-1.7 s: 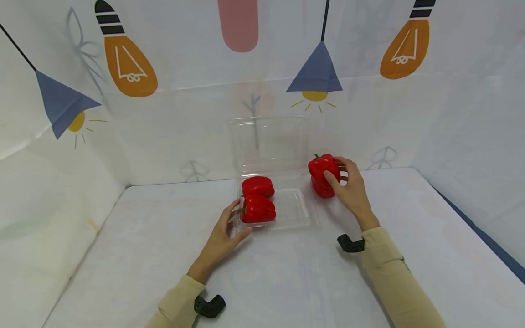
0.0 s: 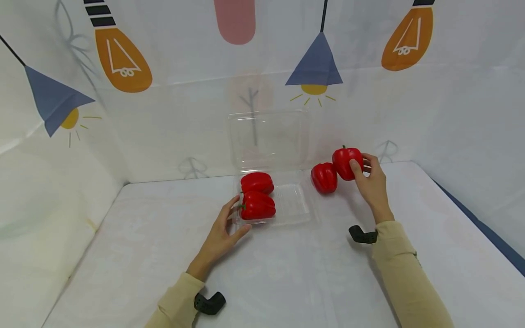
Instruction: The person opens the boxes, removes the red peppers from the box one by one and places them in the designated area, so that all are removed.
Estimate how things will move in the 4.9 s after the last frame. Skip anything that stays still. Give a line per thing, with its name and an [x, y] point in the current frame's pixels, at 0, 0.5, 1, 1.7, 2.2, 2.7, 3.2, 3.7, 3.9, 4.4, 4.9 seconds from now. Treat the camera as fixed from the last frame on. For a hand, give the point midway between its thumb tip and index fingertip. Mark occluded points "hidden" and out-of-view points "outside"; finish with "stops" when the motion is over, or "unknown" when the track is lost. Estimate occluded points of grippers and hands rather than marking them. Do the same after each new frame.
red bell pepper: [348, 163] [350, 166] [350, 170] [350, 174] stops
right hand: [360, 157] [364, 160] [364, 164] [364, 168] [364, 171] [363, 173] [365, 173] [366, 172] [368, 172] [374, 171] [377, 167]

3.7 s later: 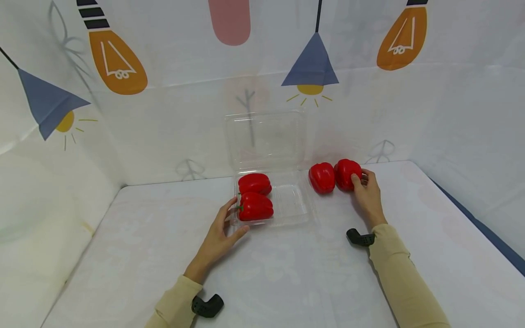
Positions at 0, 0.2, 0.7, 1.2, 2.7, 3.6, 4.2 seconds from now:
right hand: [363, 171] [365, 171] [371, 170] [374, 167] [333, 165] [299, 183] [274, 198]

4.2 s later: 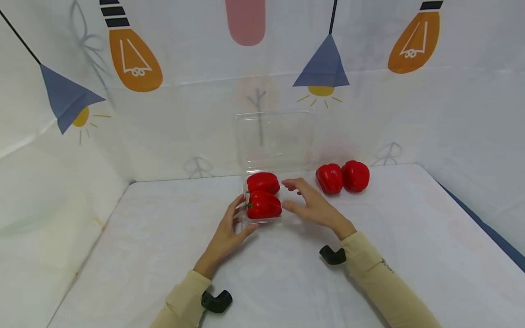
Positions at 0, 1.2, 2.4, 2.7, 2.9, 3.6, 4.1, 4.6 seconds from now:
red bell pepper: [264, 205] [263, 204] [272, 197] [273, 196] [274, 195] [285, 191] [297, 187] [304, 190]
right hand: [284, 197] [260, 205] [272, 195] [274, 193] [277, 191] [290, 186] [304, 180] [313, 180]

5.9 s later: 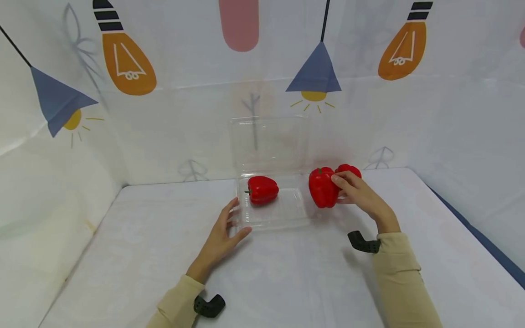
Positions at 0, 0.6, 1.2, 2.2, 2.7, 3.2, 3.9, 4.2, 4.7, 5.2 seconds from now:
red bell pepper: [324, 188] [329, 190] [331, 196] [332, 205] stops
right hand: [336, 178] [341, 181] [342, 187] [343, 196] [343, 198] [341, 196] [343, 196] [343, 195] stops

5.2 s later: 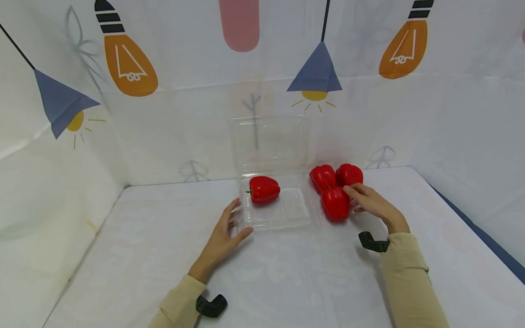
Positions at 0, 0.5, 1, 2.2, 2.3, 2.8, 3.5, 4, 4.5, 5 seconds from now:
right hand: [348, 192] [353, 182] [343, 179] [308, 190] [307, 191] [293, 195] [275, 199] [266, 196] [259, 194] [257, 195]

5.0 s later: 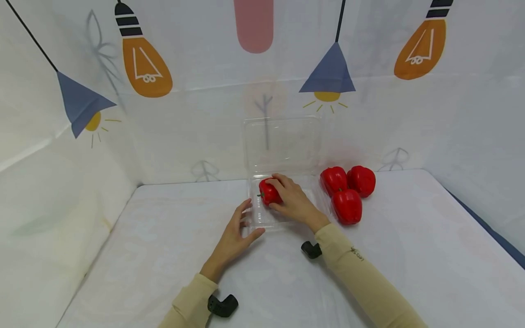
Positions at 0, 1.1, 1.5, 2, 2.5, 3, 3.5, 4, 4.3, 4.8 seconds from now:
red bell pepper: [272, 191] [278, 191] [288, 193] [297, 194] [306, 193] [315, 190] [323, 186] [334, 184] [339, 183] [352, 182]
right hand: [268, 195] [273, 193] [284, 195] [293, 196] [302, 194] [312, 189] [321, 185] [335, 181] [341, 179] [353, 177]

